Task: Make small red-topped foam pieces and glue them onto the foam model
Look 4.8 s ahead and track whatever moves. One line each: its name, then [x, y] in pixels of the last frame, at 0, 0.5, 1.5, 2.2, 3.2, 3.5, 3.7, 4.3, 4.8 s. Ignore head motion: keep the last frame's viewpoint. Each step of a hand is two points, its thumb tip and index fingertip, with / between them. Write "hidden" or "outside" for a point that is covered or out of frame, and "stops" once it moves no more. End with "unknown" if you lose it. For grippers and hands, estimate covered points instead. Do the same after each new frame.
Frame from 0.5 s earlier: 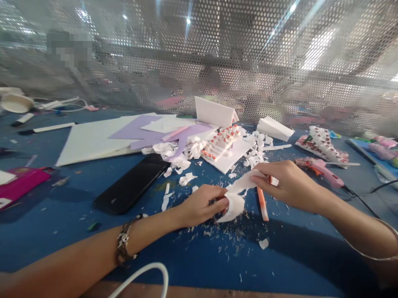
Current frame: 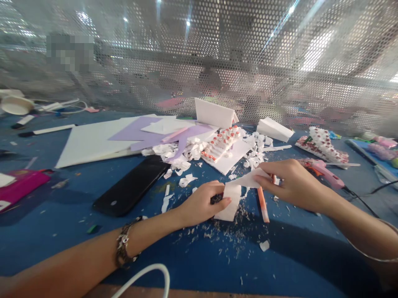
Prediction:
white paper strip: [235, 191] [246, 186] [242, 179] [240, 178] [228, 187] [227, 197] [227, 193] [228, 190] [228, 190]
left hand: [232, 198]/[230, 202] [230, 199]/[227, 206] [234, 192]/[241, 210] [229, 189]/[229, 196] [219, 209]/[230, 205] [219, 214]/[220, 211] [219, 222]/[221, 211] [226, 226]/[218, 218] [220, 227]/[218, 218]
right hand: [257, 178]/[273, 185] [265, 165]/[283, 171] [260, 161]/[257, 156] [269, 156]/[258, 156] [236, 212]/[230, 207] [233, 223]/[230, 226] [231, 226]/[226, 230] [227, 221]/[232, 223] [227, 227]/[224, 224]

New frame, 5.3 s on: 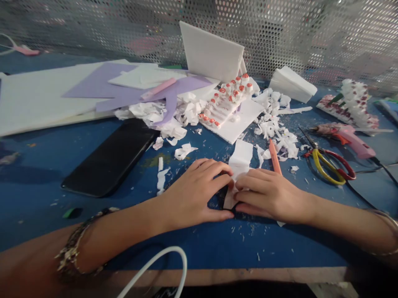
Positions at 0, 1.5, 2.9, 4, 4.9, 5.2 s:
white paper strip: [239, 168] [237, 167] [235, 172] stops
left hand: [232, 215]/[229, 190] [225, 196]/[235, 200] [232, 211]/[228, 216] [231, 220]/[230, 213] [231, 211]/[227, 214] [230, 210]/[227, 213]
right hand: [240, 204]/[240, 201] [246, 191]/[247, 195] [240, 213]/[240, 215] [241, 220]/[237, 219] [240, 214]/[239, 215] [239, 211]/[239, 213]

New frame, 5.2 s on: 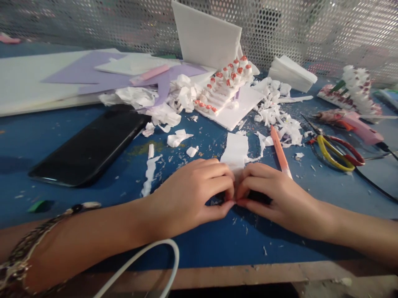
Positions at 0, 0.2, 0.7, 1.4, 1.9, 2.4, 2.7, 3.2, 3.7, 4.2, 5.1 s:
white paper strip: [235, 158] [235, 159] [236, 158] [244, 159] [252, 157] [268, 147] [272, 146] [277, 147] [285, 147] [287, 146] [288, 149]
left hand: [230, 199]/[227, 202] [228, 196]/[227, 199] [236, 210]/[230, 200] [245, 189]/[236, 187] [265, 147]/[254, 147] [272, 127]/[265, 123] [275, 131]/[264, 131] [285, 130]/[273, 130] [282, 128]/[271, 128] [287, 129]/[276, 131] [284, 138]/[273, 136]
right hand: [240, 199]/[240, 202] [241, 198]/[239, 204] [242, 204]/[240, 206] [247, 187]/[243, 186] [267, 143]/[265, 145] [283, 130]/[275, 121] [285, 132]/[273, 130] [281, 137]/[271, 122] [291, 134]/[276, 125] [290, 136]/[278, 127] [290, 138]/[280, 136]

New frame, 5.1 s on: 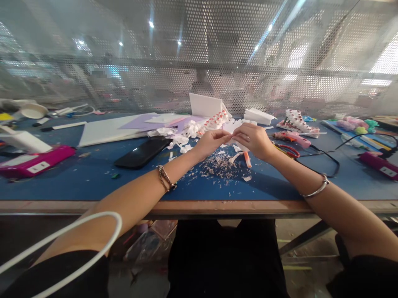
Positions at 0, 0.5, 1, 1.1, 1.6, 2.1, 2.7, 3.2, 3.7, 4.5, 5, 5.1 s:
white paper strip: [238, 143] [239, 145] [240, 143] [241, 143] [237, 141] [237, 142] [237, 146] [243, 151] [243, 146] stops
right hand: [234, 136]/[233, 138] [234, 136]/[235, 137] [235, 131]/[236, 133] [235, 131]/[235, 133] [235, 131]/[235, 132] [235, 132]/[235, 131] [234, 137]/[229, 133] [234, 136]/[230, 134] [235, 135]/[231, 135] [237, 130]/[236, 132] stops

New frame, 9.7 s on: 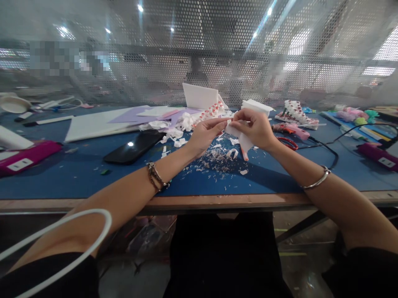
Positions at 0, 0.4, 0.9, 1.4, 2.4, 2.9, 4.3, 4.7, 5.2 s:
white paper strip: [241, 137] [240, 136] [238, 135] [239, 137] [232, 131] [237, 133] [235, 131] [240, 133] [239, 133]

